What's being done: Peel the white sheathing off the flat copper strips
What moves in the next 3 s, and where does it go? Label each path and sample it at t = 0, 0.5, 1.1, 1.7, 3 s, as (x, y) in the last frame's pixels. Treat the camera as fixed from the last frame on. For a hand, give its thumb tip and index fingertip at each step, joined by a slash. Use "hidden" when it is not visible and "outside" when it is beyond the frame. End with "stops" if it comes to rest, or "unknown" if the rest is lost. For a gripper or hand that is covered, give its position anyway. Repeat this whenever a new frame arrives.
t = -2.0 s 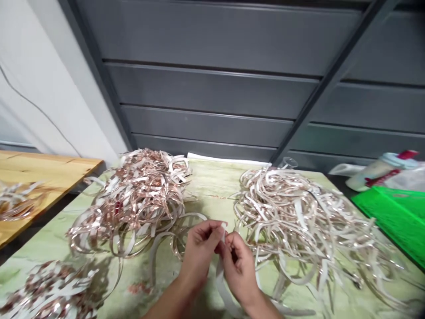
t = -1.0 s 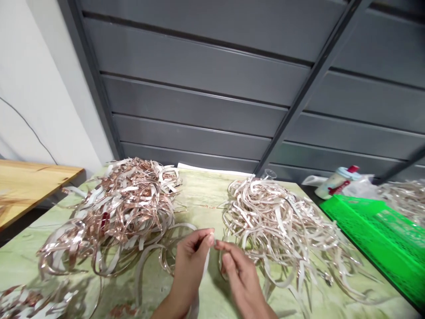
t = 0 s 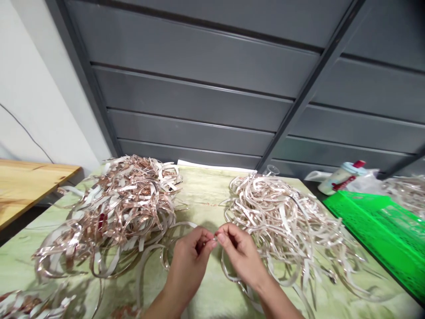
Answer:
left hand: (214, 240)/(214, 243) (218, 238)/(218, 237) (209, 233)/(211, 241) (201, 228)/(206, 231) (204, 219)/(208, 222)
right hand: (220, 231)/(219, 243) (222, 226)/(224, 242) (223, 227)/(226, 242) (219, 226)/(223, 239) (229, 212)/(233, 226)

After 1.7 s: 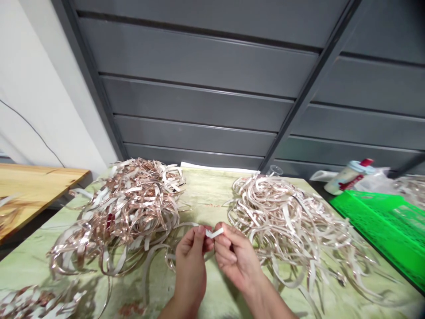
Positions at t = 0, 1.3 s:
left hand: (204, 227)/(208, 230) (206, 218)/(211, 221)
right hand: (221, 225)/(226, 238) (231, 211)/(235, 225)

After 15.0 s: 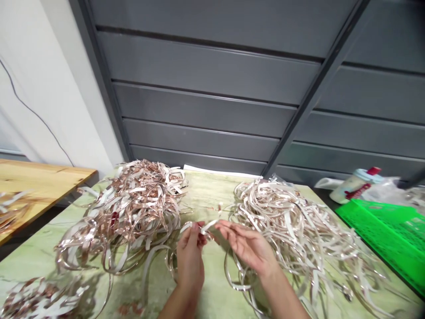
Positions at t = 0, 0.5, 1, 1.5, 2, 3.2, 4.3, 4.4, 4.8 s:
white-sheathed flat copper strip: (206, 228) (211, 231) (210, 230) (213, 231) (207, 229) (209, 231) (205, 214) (207, 213) (220, 217)
left hand: (199, 224)/(201, 224) (206, 229)/(211, 226) (206, 228)/(212, 231) (201, 226)/(207, 226) (198, 223)/(200, 229) (206, 228)/(208, 232) (198, 211)/(201, 213) (203, 210)/(205, 211) (212, 211)/(215, 207)
right hand: (233, 230)/(227, 222) (210, 232)/(213, 239) (215, 225)/(219, 236) (227, 222)/(229, 230) (226, 234)/(221, 225) (223, 226)/(227, 235) (257, 249)/(249, 246) (265, 246)/(259, 243) (235, 225)/(233, 227)

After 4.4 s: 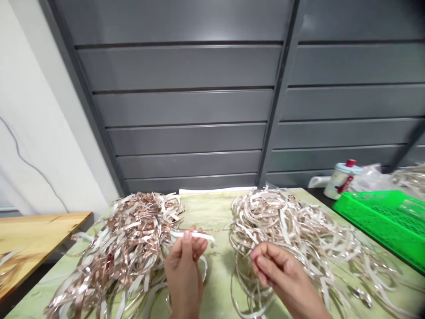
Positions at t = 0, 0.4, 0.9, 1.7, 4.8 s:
white-sheathed flat copper strip: (197, 235) (208, 236) (215, 247) (174, 239) hidden
left hand: (192, 232)/(196, 233) (200, 231)/(204, 227) (219, 254)/(217, 243) (179, 247)/(181, 250) unknown
right hand: (252, 257)/(248, 256) (220, 241)/(220, 244) (221, 244)/(221, 245) (263, 231)/(264, 241) outside

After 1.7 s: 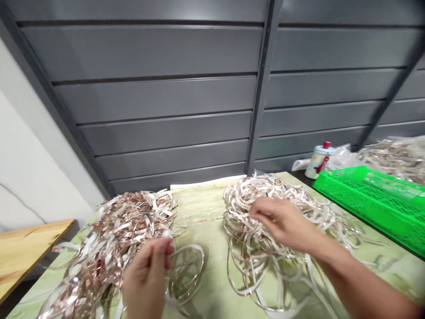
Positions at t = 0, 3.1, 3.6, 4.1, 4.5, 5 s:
white-sheathed flat copper strip: (194, 247) (194, 247) (195, 245) (213, 259) (204, 258) (205, 264)
right hand: (253, 216)/(254, 225) outside (206, 241)/(203, 244) (201, 246)/(209, 250) (209, 254)/(217, 267) (203, 241)/(208, 247)

